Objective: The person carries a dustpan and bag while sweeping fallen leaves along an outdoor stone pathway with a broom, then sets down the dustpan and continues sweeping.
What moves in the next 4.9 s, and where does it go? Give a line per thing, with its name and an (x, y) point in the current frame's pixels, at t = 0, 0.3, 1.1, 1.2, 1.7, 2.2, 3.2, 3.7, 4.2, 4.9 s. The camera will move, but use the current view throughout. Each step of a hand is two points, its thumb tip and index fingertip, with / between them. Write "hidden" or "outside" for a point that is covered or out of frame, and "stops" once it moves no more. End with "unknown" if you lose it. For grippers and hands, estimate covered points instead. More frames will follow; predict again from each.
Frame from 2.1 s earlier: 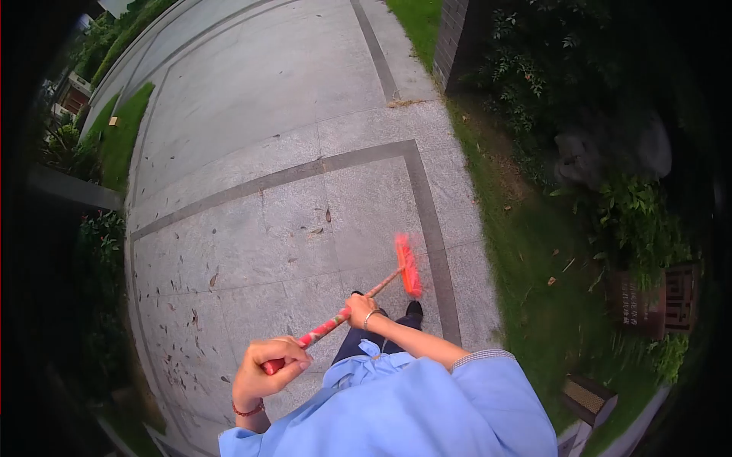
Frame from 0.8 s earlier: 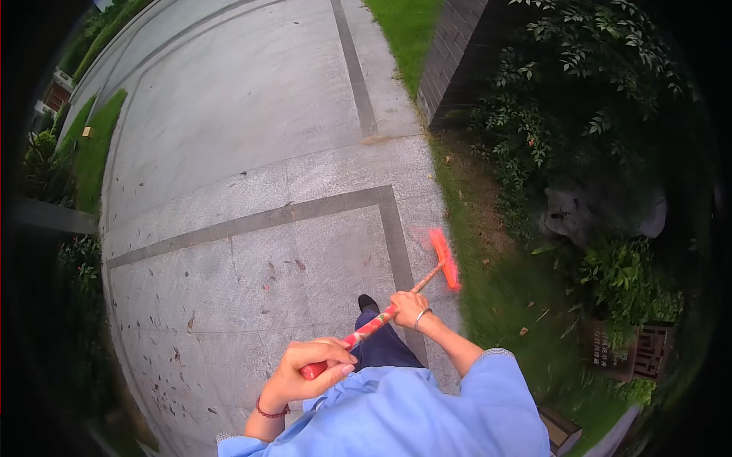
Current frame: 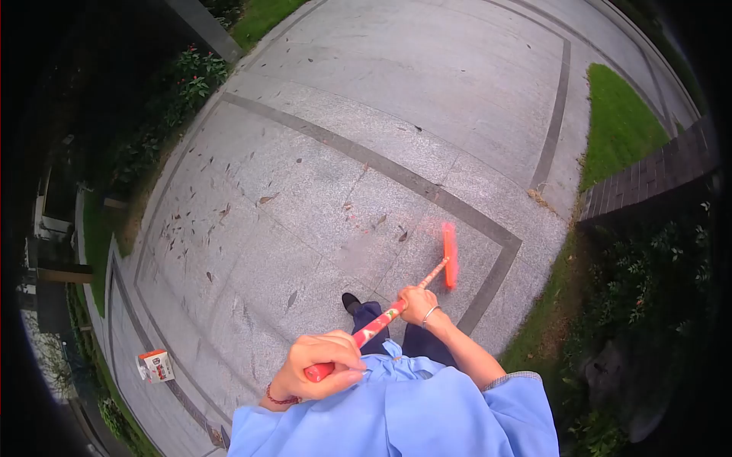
red broom with patterned handle: (426, 282) (332, 263) (241, 277) (220, 271) (255, 202) (308, 137) (183, 187) (210, 129) (325, 78) (194, 125)
left hand: (367, 375)/(366, 366) (251, 311)/(252, 308) (167, 315)/(165, 312) (160, 315)/(156, 311) (172, 272)/(170, 262) (236, 141)/(237, 138) (138, 203)/(138, 198) (151, 161)/(150, 151) (269, 82)/(270, 79) (136, 142)/(136, 140)
right hand: (401, 308)/(404, 304) (336, 288)/(340, 285) (260, 301)/(267, 302) (240, 296)/(247, 297) (277, 240)/(284, 238) (311, 179)/(313, 180) (201, 221)/(204, 219) (228, 166)/(230, 163) (336, 117)/(337, 117) (201, 163)/(204, 162)

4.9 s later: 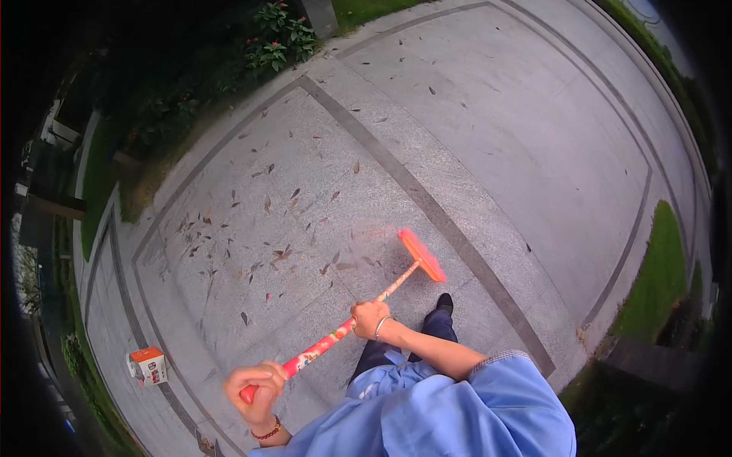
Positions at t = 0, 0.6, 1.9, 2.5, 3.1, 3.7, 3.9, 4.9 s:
red broom with patterned handle: (384, 295) (290, 290) (516, 119) (387, 109) (488, 74) (418, 17) (430, 4) outside
left hand: (279, 383)/(277, 378) (261, 418)/(256, 414) (527, 99)/(531, 88) (364, 80)/(364, 72) (458, 56)/(459, 52) outside outside outside
right hand: (357, 325)/(359, 320) (288, 316)/(286, 310) (475, 158)/(473, 155) (362, 159)/(362, 158) (473, 116)/(473, 115) (401, 58)/(401, 57) (417, 40)/(417, 40) (407, 9)/(406, 9)

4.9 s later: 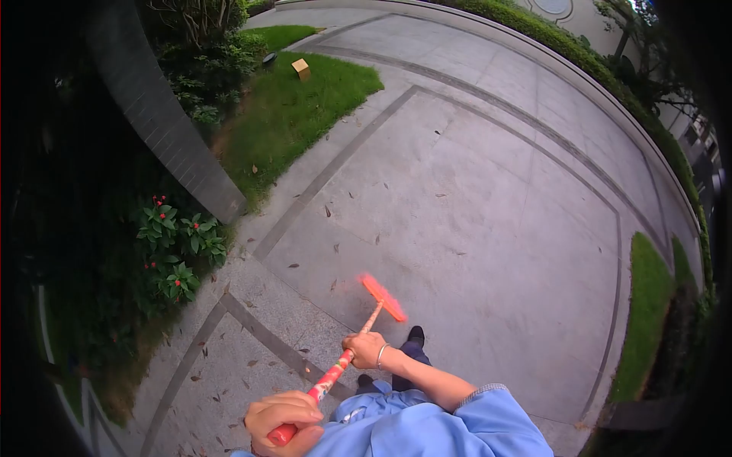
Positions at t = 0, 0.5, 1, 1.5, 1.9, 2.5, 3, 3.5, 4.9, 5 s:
red broom with patterned handle: (368, 326) (486, 215) (405, 144) (448, 127) (420, 72) (439, 64) (422, 32) (424, 39) (368, 39) (372, 43)
left hand: (326, 416)/(321, 409) (476, 235)/(478, 230) (438, 129)/(438, 118) (434, 109)/(435, 105) (450, 53)/(449, 46) (431, 46)/(431, 44) (424, 18)/(423, 16) (427, 26)/(427, 26) (395, 19)/(392, 18) (392, 27)/(390, 25)
right hand: (354, 356)/(352, 352) (464, 253)/(463, 250) (382, 193)/(384, 194) (433, 166)/(435, 167) (406, 107)/(406, 108) (432, 90)/(432, 91) (420, 53)/(420, 55) (423, 59)/(423, 60) (376, 62)/(374, 63) (380, 65)/(378, 67)

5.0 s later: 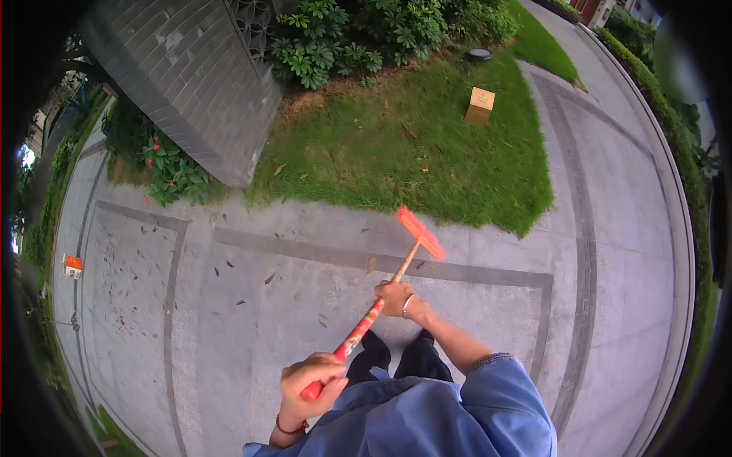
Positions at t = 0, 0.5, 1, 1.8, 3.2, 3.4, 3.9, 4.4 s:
red broom with patterned handle: (398, 275) (361, 279) (382, 314) (162, 322) (186, 163) (195, 178) (151, 197) (154, 236)
left hand: (350, 378)/(346, 371) (341, 351)/(341, 343) (330, 398)/(322, 375) (140, 388)/(129, 372) (142, 219)/(138, 216) (156, 217)/(154, 214) (96, 243)/(94, 239) (103, 271)/(102, 271)
right hand: (384, 304)/(384, 299) (344, 307)/(346, 303) (372, 340)/(379, 336) (190, 341)/(194, 337) (210, 193)/(212, 188) (217, 206)/(216, 204) (169, 234)/(169, 232) (169, 272)/(170, 271)

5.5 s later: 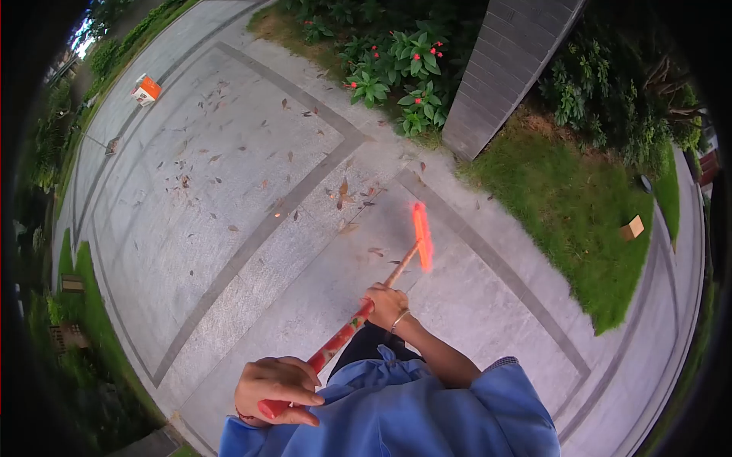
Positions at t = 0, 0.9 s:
red broom with patterned handle: (391, 280) (238, 179)
left hand: (325, 423)/(324, 394) (177, 226)/(174, 208)
right hand: (365, 303)/(372, 302) (242, 216)/(249, 216)

